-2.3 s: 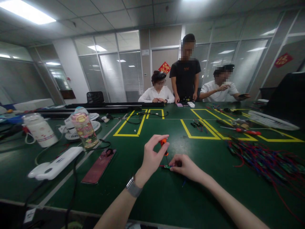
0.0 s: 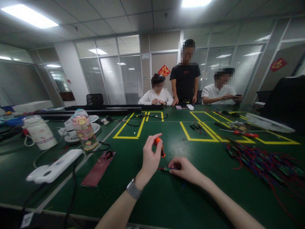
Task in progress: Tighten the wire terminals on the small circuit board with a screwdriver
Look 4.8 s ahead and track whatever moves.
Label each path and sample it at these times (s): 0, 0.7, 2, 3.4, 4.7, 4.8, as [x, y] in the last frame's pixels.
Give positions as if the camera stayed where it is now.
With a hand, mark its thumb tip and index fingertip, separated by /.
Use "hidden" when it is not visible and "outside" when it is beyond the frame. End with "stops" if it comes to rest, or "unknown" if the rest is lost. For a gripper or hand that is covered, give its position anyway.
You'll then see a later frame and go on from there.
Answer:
left hand: [160, 140]/[163, 136] [165, 143]/[168, 139] [169, 146]/[170, 142] [165, 143]/[170, 139] [165, 144]/[170, 140] [170, 148]/[171, 142]

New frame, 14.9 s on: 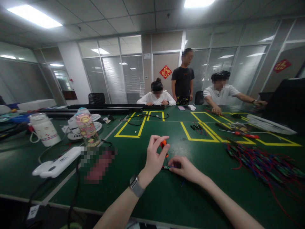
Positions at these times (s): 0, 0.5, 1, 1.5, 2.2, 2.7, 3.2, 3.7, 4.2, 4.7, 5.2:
left hand: [166, 143]/[168, 138] [162, 141]/[167, 135] [164, 142]/[168, 136] [164, 143]/[167, 138] [165, 143]/[168, 138] [159, 142]/[166, 137] [162, 142]/[166, 136] [163, 142]/[167, 138] [167, 143]/[168, 139] [164, 143]/[168, 137] [161, 142]/[168, 138]

